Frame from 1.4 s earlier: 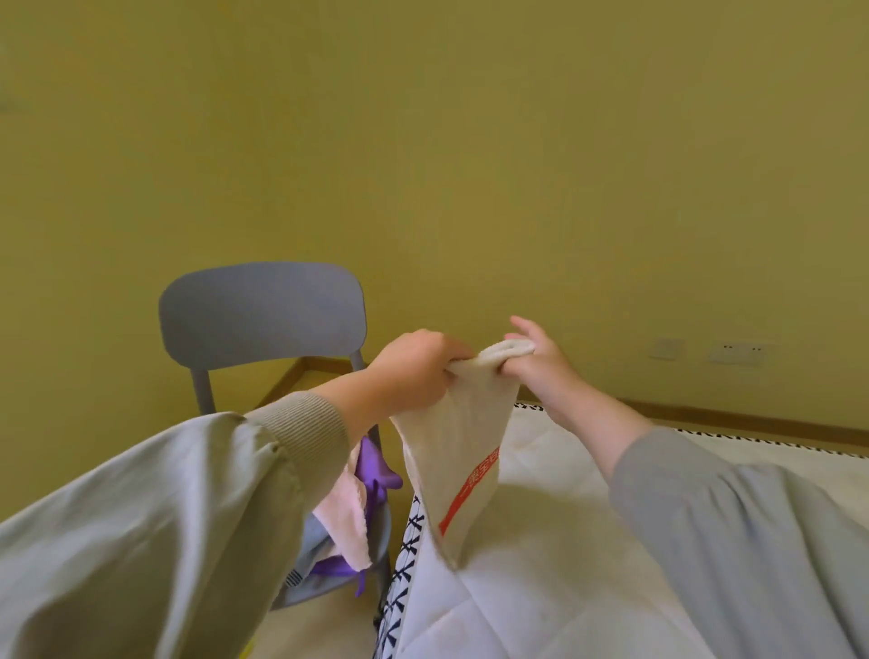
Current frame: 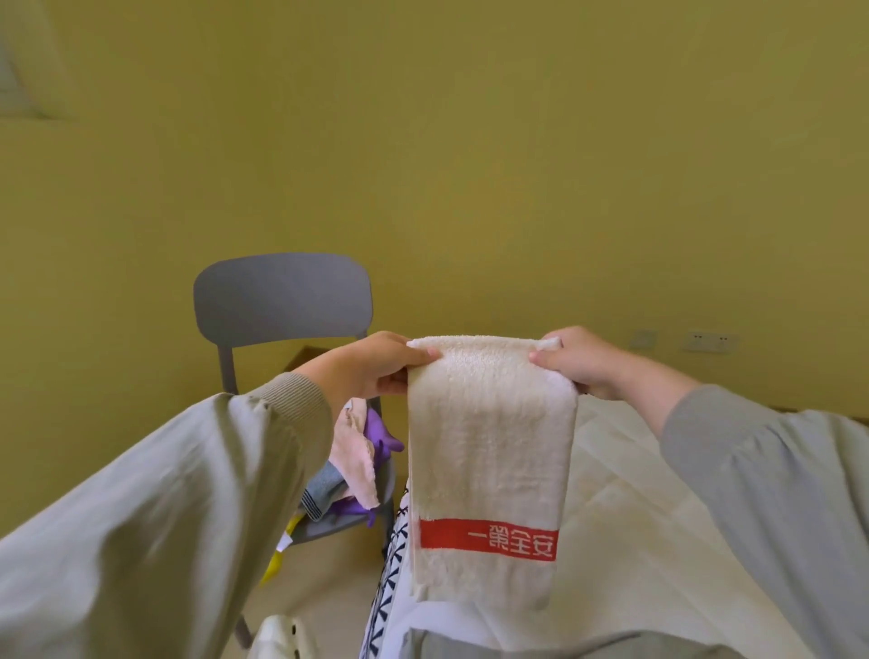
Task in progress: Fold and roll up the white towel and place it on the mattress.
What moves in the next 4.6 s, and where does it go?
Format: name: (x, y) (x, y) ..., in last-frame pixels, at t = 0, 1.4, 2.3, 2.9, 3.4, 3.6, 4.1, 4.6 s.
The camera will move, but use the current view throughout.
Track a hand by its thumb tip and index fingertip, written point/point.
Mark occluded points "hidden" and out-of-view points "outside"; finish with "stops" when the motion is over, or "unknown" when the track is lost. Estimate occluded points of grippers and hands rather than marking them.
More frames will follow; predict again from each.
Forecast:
white towel with red stripe: (487, 469) (495, 505) (496, 519) stops
left hand: (440, 354)/(432, 363) (446, 416)/(453, 416) (458, 447)/(451, 446) (457, 449)/(463, 435) (429, 480)/(447, 474) (427, 486)/(441, 488) (467, 490)/(459, 489) (464, 469)/(465, 454)
right hand: (528, 355)/(536, 363) (520, 422)/(518, 430) (518, 455)/(529, 464) (519, 461)/(515, 449) (541, 495)/(524, 478) (541, 502)/(523, 484) (515, 495)/(519, 494) (530, 480)/(526, 471)

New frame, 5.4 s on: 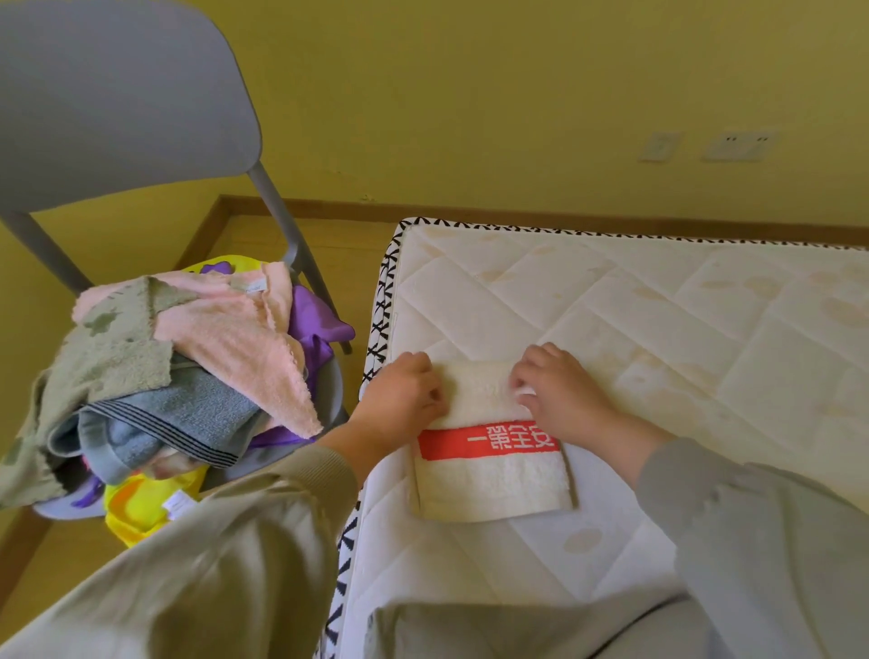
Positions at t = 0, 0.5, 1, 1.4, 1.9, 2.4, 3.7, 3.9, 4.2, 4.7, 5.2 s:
white towel with red stripe: (487, 440) (480, 403) (478, 413) (481, 426) (480, 428) (482, 428) (556, 388) (595, 351) (638, 327) (658, 328) (656, 327)
left hand: (445, 401)/(438, 390) (424, 364)/(428, 342) (411, 425)/(423, 399) (460, 409)/(446, 419) (457, 430)/(448, 405) (459, 431)/(438, 382) (501, 391)/(496, 359) (528, 382)/(524, 344) stops
right hand: (516, 394)/(510, 382) (513, 363)/(505, 341) (536, 409)/(518, 387) (504, 423)/(527, 437) (503, 422)/(502, 397) (511, 412)/(534, 386) (562, 353)/(551, 364) (601, 304)/(605, 327) (643, 276)/(647, 312) (657, 283)/(661, 311) (639, 288)/(667, 254)

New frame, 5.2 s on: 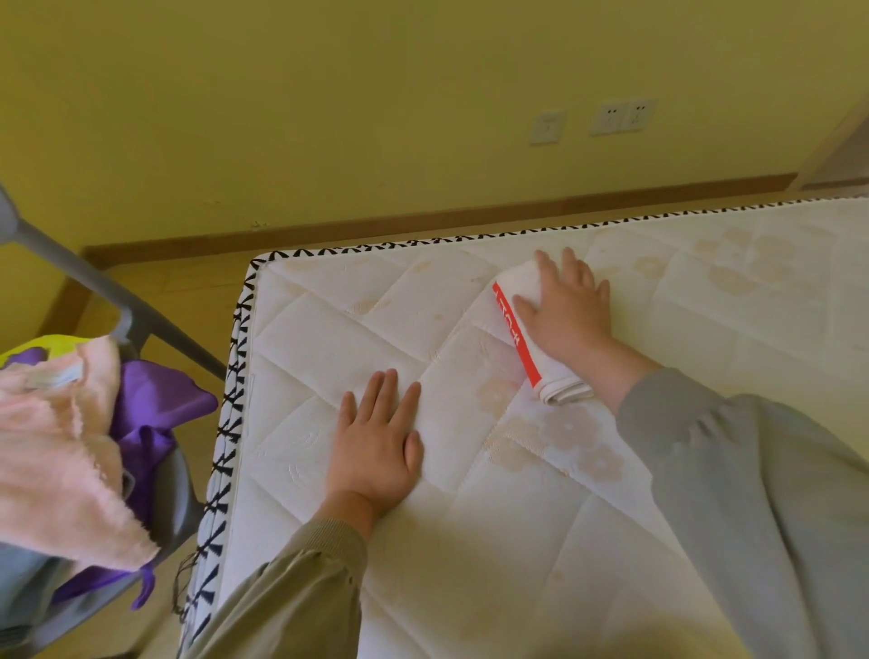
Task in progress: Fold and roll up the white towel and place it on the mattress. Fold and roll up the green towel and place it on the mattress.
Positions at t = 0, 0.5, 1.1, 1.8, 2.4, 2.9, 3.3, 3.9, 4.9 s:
left hand: (413, 428)/(412, 378) (413, 428)/(410, 380) (410, 443)/(394, 388) outside outside outside unknown
right hand: (519, 295)/(543, 252) (502, 346)/(529, 279) (463, 382)/(481, 325) (107, 509)/(135, 430) outside outside outside unknown

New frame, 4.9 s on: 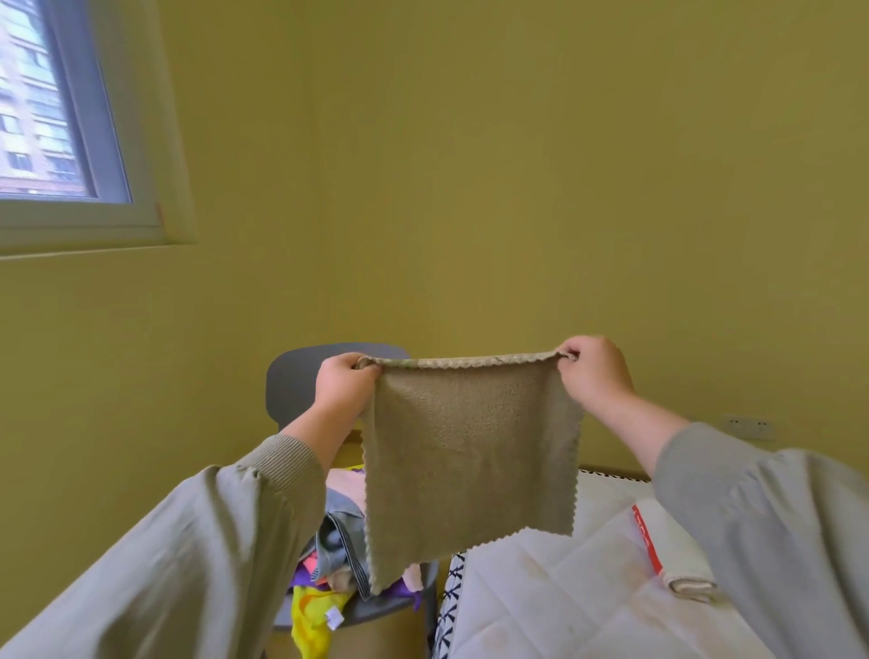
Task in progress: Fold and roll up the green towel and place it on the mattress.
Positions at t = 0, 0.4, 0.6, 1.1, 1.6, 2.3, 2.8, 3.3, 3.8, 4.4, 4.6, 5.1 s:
green floral towel: (470, 452) (501, 483) (520, 537) (538, 618) outside (542, 595) (539, 611) (540, 613) (538, 616) (544, 634) stops
left hand: (374, 362)/(378, 376) (412, 423)/(411, 426) (430, 457)/(427, 462) (444, 490)/(447, 502) (459, 550)/(464, 550) (458, 492)/(466, 495) (457, 598)/(461, 594) (452, 610)/(468, 603) (466, 581)/(469, 573) (517, 586)/(514, 555) (516, 589)/(509, 556) (501, 589)/(488, 553)
right hand: (569, 359)/(558, 370) (578, 402)/(585, 411) (589, 450)/(603, 452) (620, 514)/(610, 518) (605, 566)/(599, 574) (602, 501)/(607, 497) (624, 614)/(618, 606) (639, 633)/(637, 638) (608, 608)/(609, 596) (528, 587)/(529, 560) (541, 589)/(544, 562) (596, 593)/(602, 568)

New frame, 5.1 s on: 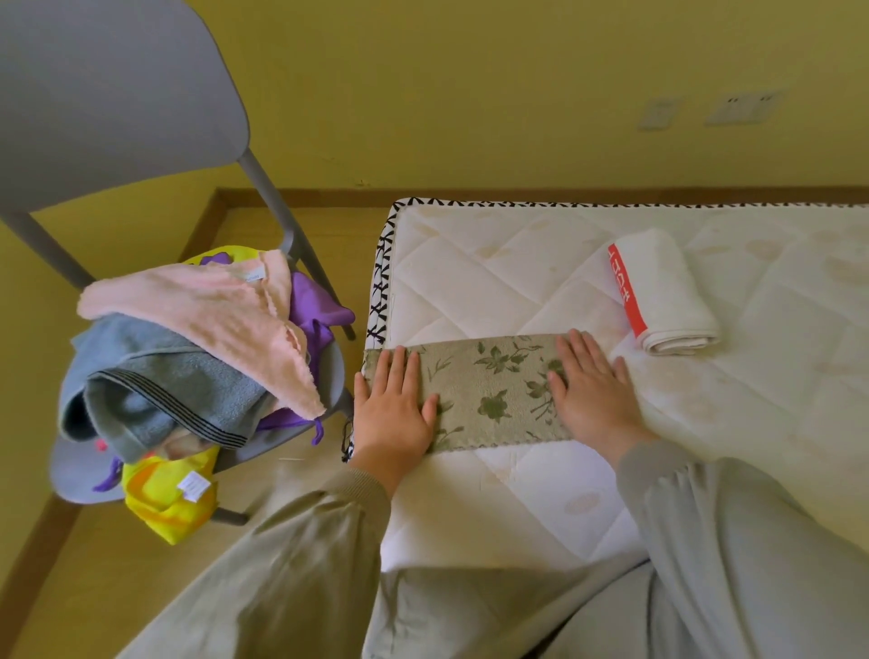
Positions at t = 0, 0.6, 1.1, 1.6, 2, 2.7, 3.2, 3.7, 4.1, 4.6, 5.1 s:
green floral towel: (486, 391) (488, 394) (487, 389) (478, 383) (446, 353) (369, 326) (449, 369) (435, 392) (428, 375) (450, 371) (463, 374)
left hand: (431, 388)/(410, 346) (481, 412)/(470, 363) (480, 411)/(470, 363) (446, 348)/(429, 306) (423, 260)/(430, 238) (273, 110)/(195, 169) (251, 151)/(214, 56) (230, 187)/(271, 177) (255, 162)/(273, 140) (257, 168)/(271, 134) (276, 171)/(273, 65)
right hand: (556, 368)/(564, 333) (578, 364)/(585, 381) (565, 359)/(570, 357) (508, 317)/(498, 311) (439, 257)/(440, 233) (517, 187)/(547, 184) (573, 98)/outside (563, 173)/(553, 138) (560, 150)/(580, 159) (567, 138)/(625, 146) (605, 131)/(625, 88)

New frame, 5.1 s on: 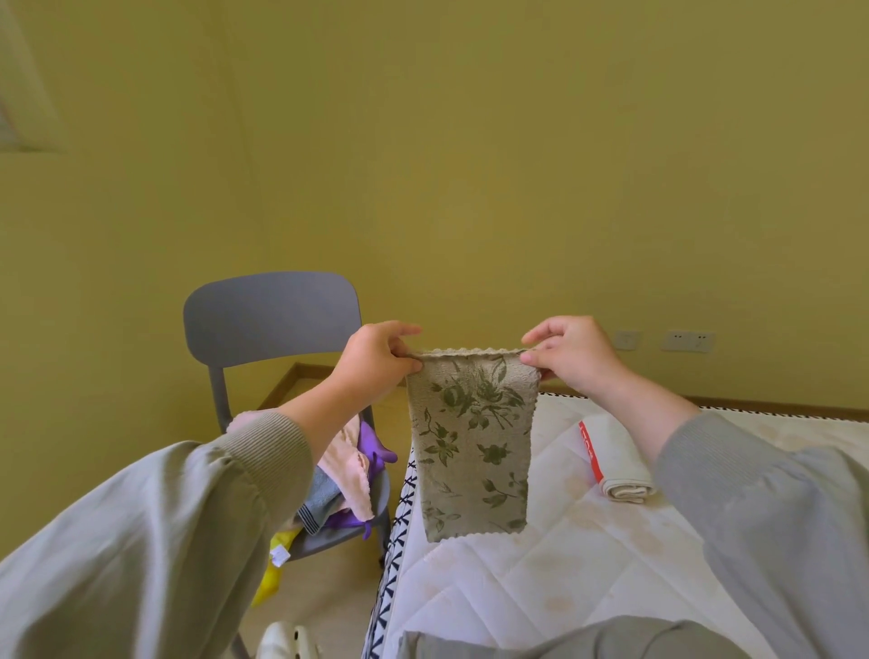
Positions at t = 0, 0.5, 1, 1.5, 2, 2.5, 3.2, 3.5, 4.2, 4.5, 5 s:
green floral towel: (472, 443) (463, 439) (489, 519) (490, 534) (491, 544) stops
left hand: (416, 363)/(421, 334) (428, 369)/(431, 375) (444, 416)/(446, 423) (447, 440)/(453, 445) (452, 481)/(455, 478) (451, 497)/(447, 455) (434, 502)/(451, 496) (457, 508)/(452, 511) (459, 516)/(458, 504) (454, 507)/(459, 497) (470, 523)/(462, 523)
right hand: (522, 360)/(524, 349) (525, 382)/(520, 380) (525, 420)/(522, 425) (509, 445)/(507, 451) (513, 483)/(510, 476) (511, 498)/(514, 463) (515, 519)/(506, 505) (499, 514)/(507, 514) (501, 527)/(504, 494) (512, 518)/(505, 503) (497, 525)/(510, 529)

